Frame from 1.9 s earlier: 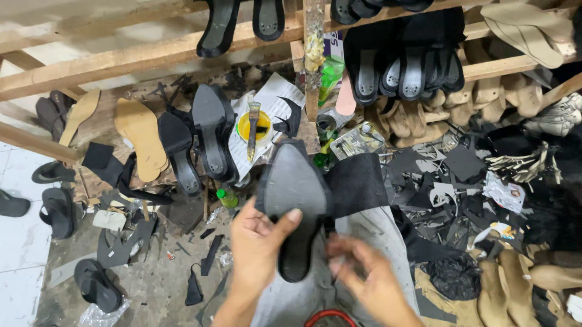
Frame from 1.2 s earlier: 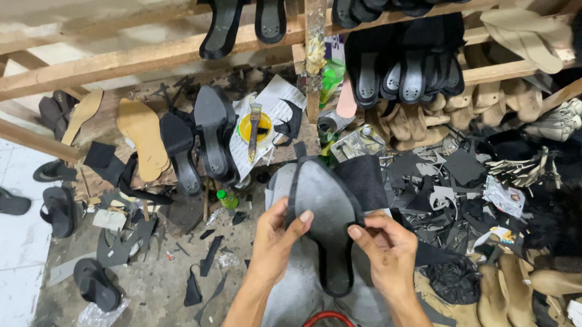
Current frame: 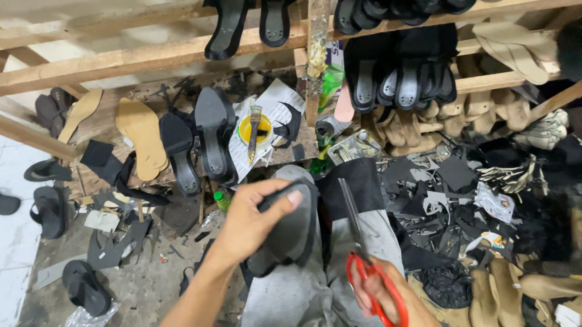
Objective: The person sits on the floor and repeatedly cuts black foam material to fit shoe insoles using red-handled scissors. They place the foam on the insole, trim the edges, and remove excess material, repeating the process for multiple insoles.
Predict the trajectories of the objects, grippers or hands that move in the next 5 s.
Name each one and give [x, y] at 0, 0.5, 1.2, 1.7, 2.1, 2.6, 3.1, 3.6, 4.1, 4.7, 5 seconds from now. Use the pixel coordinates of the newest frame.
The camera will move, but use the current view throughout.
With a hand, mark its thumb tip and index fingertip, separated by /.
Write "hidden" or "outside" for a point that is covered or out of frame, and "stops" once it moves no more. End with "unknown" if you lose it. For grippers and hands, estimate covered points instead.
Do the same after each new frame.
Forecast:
black pointed insole: [286, 227] [289, 244] [222, 175] [291, 223] [299, 234] [305, 253] [285, 256] [262, 147] [271, 184] [264, 177] [266, 172]
red-handled scissors: [364, 259] [353, 255] [345, 308] [364, 263] [349, 263] [353, 259] [365, 264] [390, 241] [345, 252] [342, 252] [340, 254]
left hand: [297, 198]/[301, 197] [314, 214]/[316, 217] [207, 153]/[206, 143] [283, 180]/[285, 184] [304, 195]/[303, 200] [321, 216]/[318, 219] [323, 230]/[319, 231] [236, 169]/[227, 153] [318, 210]/[298, 188] [314, 212]/[300, 194] [309, 214]/[292, 185]
right hand: [362, 289]/[357, 282] [375, 278]/[343, 277] [342, 298]/[340, 299] [377, 292]/[359, 278] [355, 284]/[345, 270] [351, 287]/[352, 273] [371, 293]/[363, 261] [397, 260]/[372, 263] [359, 278]/[324, 247] [351, 277]/[327, 265] [345, 275]/[333, 273]

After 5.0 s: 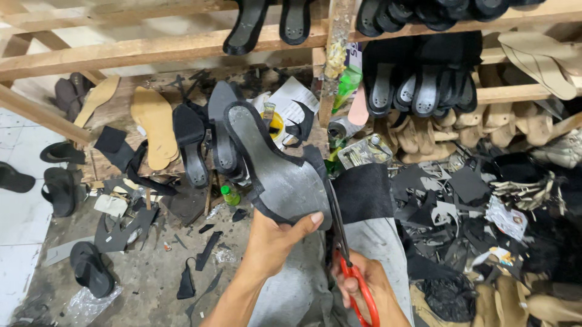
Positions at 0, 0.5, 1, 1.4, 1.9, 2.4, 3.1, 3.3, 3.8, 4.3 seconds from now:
black pointed insole: [277, 171] [292, 181] [292, 176] [271, 132] [330, 235] [356, 218] [355, 226] [355, 231] [354, 221] [355, 222]
red-handled scissors: [346, 259] [348, 251] [352, 249] [336, 268] [334, 319] stops
left hand: [317, 216]/[302, 185] [325, 237]/[313, 208] [319, 238]/[309, 204] [282, 195]/[284, 182] [307, 195]/[316, 178] [351, 238]/[357, 237] [362, 240]/[363, 237] [366, 239]/[369, 234] [367, 239]/[369, 229] [353, 239]/[337, 205]
right hand: [349, 280]/[336, 276] [358, 278]/[327, 258] [366, 272]/[336, 264] [346, 265]/[332, 279] [344, 273]/[333, 262] [418, 190]/[435, 168] [373, 147]/[440, 98] [333, 165]/[360, 120] [383, 156]/[402, 131] [367, 211]/[369, 216]

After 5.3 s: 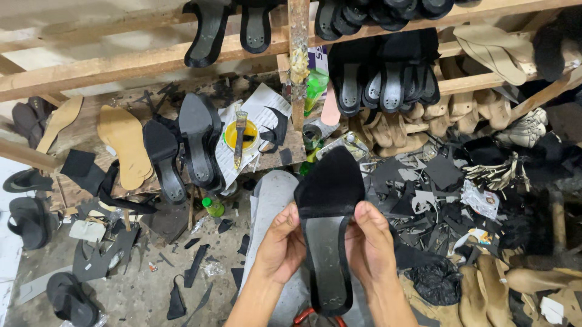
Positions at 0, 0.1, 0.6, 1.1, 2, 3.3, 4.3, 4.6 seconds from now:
black pointed insole: [328, 225] [326, 228] [329, 225] [242, 99] [252, 33] stops
black foam sheet: [331, 193] [331, 193] [331, 193] [331, 193] [340, 195] [350, 202] [356, 199] [411, 196]
black pointed insole: [200, 138] [200, 138] [200, 138] [200, 138] [200, 138] [195, 131] [201, 155] [335, 218]
left hand: [297, 212]/[308, 205] [296, 213]/[308, 201] [297, 209]/[310, 200] [248, 159]/[253, 159] [322, 189]/[311, 187] [220, 159]/[193, 143] [222, 179]/[206, 166] [330, 242]/[316, 213]
right hand: [360, 207]/[349, 206] [358, 208]/[344, 204] [357, 209]/[345, 200] [372, 199]/[366, 186] [364, 211]/[370, 191] [382, 209]/[380, 193] [393, 209]/[377, 197] [452, 214]/[437, 189]

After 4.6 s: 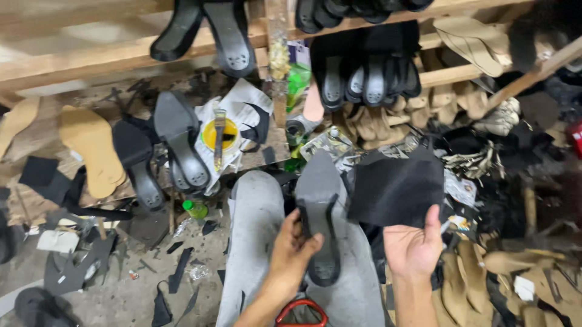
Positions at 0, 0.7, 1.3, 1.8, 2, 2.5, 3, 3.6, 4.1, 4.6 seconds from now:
black foam sheet: [397, 191] [366, 195] [355, 184] [354, 187] [354, 187] [352, 187] [345, 187] [345, 187] [347, 185] hidden
black pointed insole: [321, 216] [334, 236] [334, 236] [334, 236] [334, 236] [334, 236] [334, 231] [335, 232] [329, 225] [324, 232]
left hand: [316, 239]/[301, 211] [324, 211]/[318, 178] [313, 201]/[307, 166] [315, 206]/[309, 171] [315, 206]/[309, 172] [315, 206]/[307, 170] [324, 212]/[309, 170] [337, 238]/[317, 216] [323, 238]/[321, 223] [318, 235]/[319, 223]
right hand: [436, 206]/[421, 181] [417, 205]/[399, 179] [369, 198]/[388, 172] [368, 201]/[387, 180] [369, 200]/[387, 181] [366, 199]/[385, 179] [348, 211]/[361, 188] [347, 207]/[362, 190] [392, 204]/[409, 207] [295, 169]/[306, 125]

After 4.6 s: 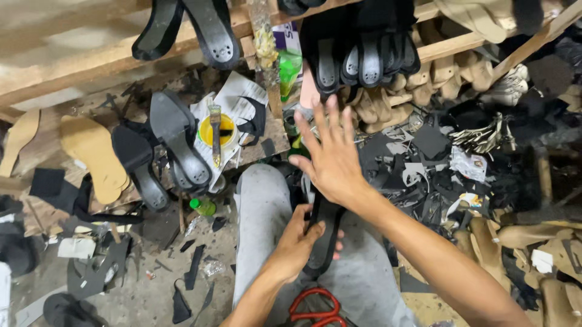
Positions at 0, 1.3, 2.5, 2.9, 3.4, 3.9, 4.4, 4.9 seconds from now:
red-handled scissors: [311, 311] [311, 311] [300, 321] [358, 326] [341, 260] [339, 246] [330, 223] [328, 227]
black foam sheet: hidden [342, 176] [308, 187] [305, 183] [306, 187] [301, 186] [302, 189] [305, 194]
black pointed insole: [326, 218] [327, 218] [300, 233] [277, 232] [281, 237] [272, 236] [266, 240] [275, 257]
left hand: [324, 222]/[323, 210] [328, 239]/[321, 210] [284, 208]/[287, 193] [271, 200]/[275, 186] [269, 205]/[271, 193] [265, 205]/[263, 193] [263, 207]/[262, 200] [270, 218]/[273, 202]
right hand: [293, 157]/[300, 111] [353, 209]/[344, 215] [321, 319]/[316, 307] outside [351, 250]/[316, 280] [343, 238]/[330, 274] [334, 211]/[324, 249] [337, 220]/[323, 248]

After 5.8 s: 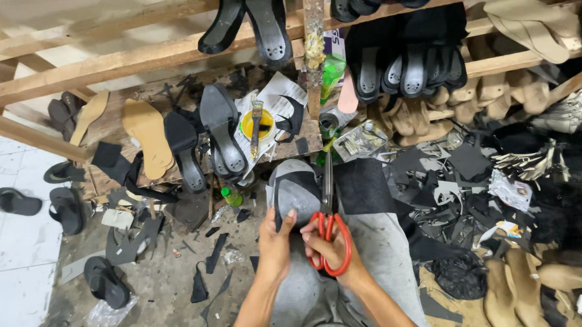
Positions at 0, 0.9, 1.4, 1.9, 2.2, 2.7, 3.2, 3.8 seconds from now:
red-handled scissors: [328, 218] [380, 237] [343, 251] [345, 253] [345, 247] [352, 239] [361, 243] [358, 261]
black pointed insole: [296, 195] [285, 203] [298, 208] [287, 207] [297, 216] [304, 233] [302, 210] [289, 205]
left hand: [294, 208]/[291, 199] [261, 186]/[261, 164] [281, 191]/[283, 167] [278, 192]/[283, 168] [289, 202]/[295, 179] [307, 220]/[315, 194] [301, 205]/[310, 175] [305, 217]/[301, 206]
right hand: [307, 236]/[305, 232] [369, 248]/[355, 254] [353, 266]/[322, 254] [356, 268]/[337, 276] [352, 261]/[336, 265] [364, 254]/[341, 259] [369, 254]/[358, 266] [364, 267]/[359, 286]

